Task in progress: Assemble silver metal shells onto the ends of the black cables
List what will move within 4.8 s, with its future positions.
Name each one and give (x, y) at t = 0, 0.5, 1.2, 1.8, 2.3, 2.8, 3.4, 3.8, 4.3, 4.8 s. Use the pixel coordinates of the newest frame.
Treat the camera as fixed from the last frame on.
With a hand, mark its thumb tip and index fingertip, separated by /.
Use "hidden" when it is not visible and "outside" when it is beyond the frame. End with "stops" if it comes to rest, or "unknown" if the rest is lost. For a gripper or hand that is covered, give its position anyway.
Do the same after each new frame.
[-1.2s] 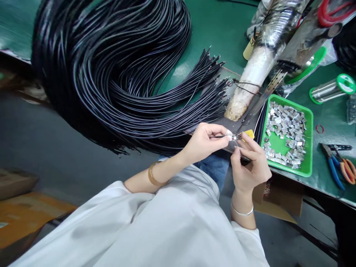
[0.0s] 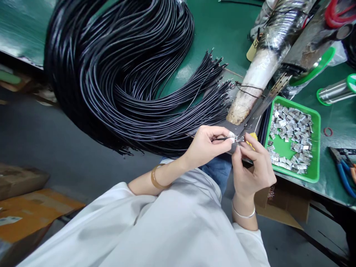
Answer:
black cable: (220, 139) (221, 139) (221, 141) (221, 144) (218, 149) (217, 150) (218, 143) (219, 140) (221, 138) (221, 148)
silver metal shell: (238, 139) (239, 140) (239, 142) (239, 145) (237, 154) (235, 156) (236, 145) (237, 142) (240, 140) hidden
thin solder wire piece: hidden hidden (241, 147) (249, 137) hidden hidden (249, 139) (240, 149) (240, 146) (262, 169)
left hand: (235, 145)/(236, 145) (235, 144)/(236, 145) (234, 143)/(230, 147) (232, 147)/(232, 150) (231, 152)/(230, 157) (229, 155)/(230, 156) (231, 146)/(225, 152) (233, 142)/(228, 149) (236, 139)/(232, 146) (229, 153)/(227, 158)
right hand: (235, 148)/(238, 149) (237, 147)/(239, 148) (239, 150)/(242, 151) (242, 151)/(246, 153) (246, 148)/(250, 150) (243, 153)/(240, 150) (244, 158)/(248, 148) (241, 157)/(239, 151) (240, 153)/(238, 150) (245, 183)/(241, 179)

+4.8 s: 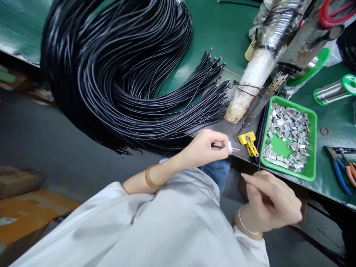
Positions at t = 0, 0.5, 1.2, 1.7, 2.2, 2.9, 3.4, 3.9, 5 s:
black cable: hidden hidden (221, 148) (220, 147) (230, 149) (218, 143) (219, 139) stops
silver metal shell: hidden hidden hidden (238, 145) (237, 145) (238, 146) (236, 139) (234, 138) (236, 141)
thin solder wire piece: (259, 166) hidden hidden (247, 134) (248, 133) (246, 136) (239, 147) (236, 147) (248, 133)
left hand: (227, 151)/(225, 156) (215, 123)/(216, 124) (231, 153)/(236, 154) (234, 151)/(232, 152) (231, 151)/(232, 157) (233, 149)/(232, 148) (233, 143)/(234, 143) (232, 142)/(233, 143) (230, 143)/(233, 146)
right hand: (243, 181)/(239, 176) (270, 142)/(272, 142) (283, 142)/(284, 144) (239, 150)/(239, 149) (238, 152)/(237, 152) (243, 155)/(246, 155) (236, 150)/(236, 151) (233, 150)/(234, 153) (236, 150)/(238, 151)

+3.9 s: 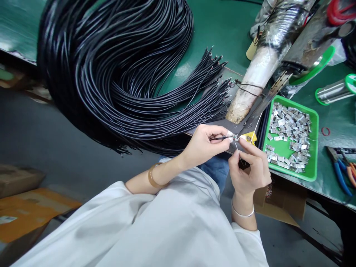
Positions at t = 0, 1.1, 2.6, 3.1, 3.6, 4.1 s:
black cable: (219, 138) (218, 140) (219, 142) (218, 146) (218, 142) (219, 140)
silver metal shell: (235, 138) (237, 141) (238, 145) (236, 149) (239, 144) (239, 138)
thin solder wire piece: (237, 148) (249, 133) (246, 138) hidden hidden hidden
left hand: (233, 142)/(234, 143) (231, 144)/(234, 147) (228, 146)/(232, 148) (234, 152)/(231, 159) (232, 145)/(229, 148) (232, 140)/(234, 144)
right hand: (233, 150)/(235, 154) (237, 151)/(239, 151) (240, 150)/(246, 151) (238, 151)/(239, 152) (241, 152)/(244, 153) (236, 145)/(239, 146)

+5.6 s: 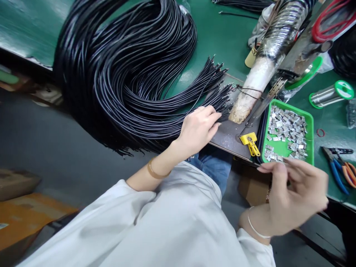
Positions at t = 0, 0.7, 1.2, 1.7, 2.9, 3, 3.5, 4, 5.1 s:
black cable: hidden (219, 146) (226, 146) (224, 148) (222, 144) (221, 144) (221, 141) (223, 138) (223, 137)
silver metal shell: hidden hidden (254, 151) (238, 147) (246, 142) (243, 143) (244, 142) (238, 139) (239, 139)
thin solder wire piece: hidden hidden hidden (249, 134) (249, 135) (248, 136) (245, 142) (242, 148) (240, 145)
left hand: (219, 123)/(222, 119) (222, 145)/(225, 147) (237, 150)/(232, 150) (237, 152)/(234, 156) (236, 146)/(234, 147) (237, 147)/(236, 148) (236, 147)/(234, 148) (236, 142)/(235, 144) (233, 143)/(231, 144)
right hand: (279, 167)/(286, 164) (273, 137)/(272, 137) (257, 153)/(262, 157) (239, 151)/(239, 149) (259, 156)/(257, 151) (252, 158)/(253, 154) (248, 153)/(252, 153) (239, 149)/(241, 152) (238, 148)/(241, 151)

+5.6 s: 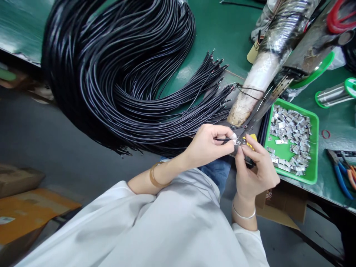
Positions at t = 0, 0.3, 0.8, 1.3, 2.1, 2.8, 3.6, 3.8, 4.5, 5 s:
black cable: (222, 139) (221, 140) (222, 141) (220, 141) (232, 160) (220, 144) (223, 140) (223, 140) hidden hidden
silver metal shell: (239, 142) (237, 142) (238, 144) (238, 144) (245, 160) (238, 146) (239, 142) (238, 143) hidden hidden
thin solder wire piece: (239, 149) (239, 149) hidden hidden hidden hidden hidden hidden hidden (286, 151)
left hand: (233, 146)/(232, 147) (230, 146)/(228, 148) (233, 146)/(234, 148) (233, 146)/(234, 148) (236, 164)/(239, 165) (236, 152)/(233, 149) (238, 146)/(233, 145) (237, 148)/(230, 146) (226, 176)/(225, 175) (202, 107)/(197, 107)
right hand: (238, 148)/(240, 149) (236, 152)/(240, 153) (237, 150)/(238, 150) (235, 150)/(237, 152) (248, 153)/(252, 155) (243, 156)/(246, 157) (237, 147)/(239, 148) (235, 151)/(238, 153) unknown

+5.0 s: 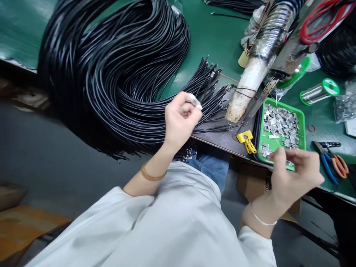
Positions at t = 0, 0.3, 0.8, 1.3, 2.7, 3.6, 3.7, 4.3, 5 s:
black cable: (193, 106) (230, 168) (220, 143) (228, 154) (222, 149) (220, 148) (221, 148) (221, 144) (221, 139)
thin solder wire piece: (279, 143) hidden hidden hidden (245, 133) (243, 133) (243, 135) (244, 150) (238, 147)
left hand: (202, 107)/(197, 107) (233, 179)/(230, 170) (230, 148)/(228, 147) (233, 160)/(236, 157) (233, 148)/(234, 152) (232, 151)/(233, 152) (232, 152)/(232, 153) (235, 146)/(230, 148) (235, 142)/(231, 145)
right hand: (272, 149)/(280, 153) (271, 138)/(275, 141) (271, 144)/(273, 144) (271, 141)/(275, 144) (238, 150)/(237, 148) (236, 150)/(236, 147) (235, 149)/(235, 149) (245, 157)/(246, 155) (235, 151)/(238, 153)

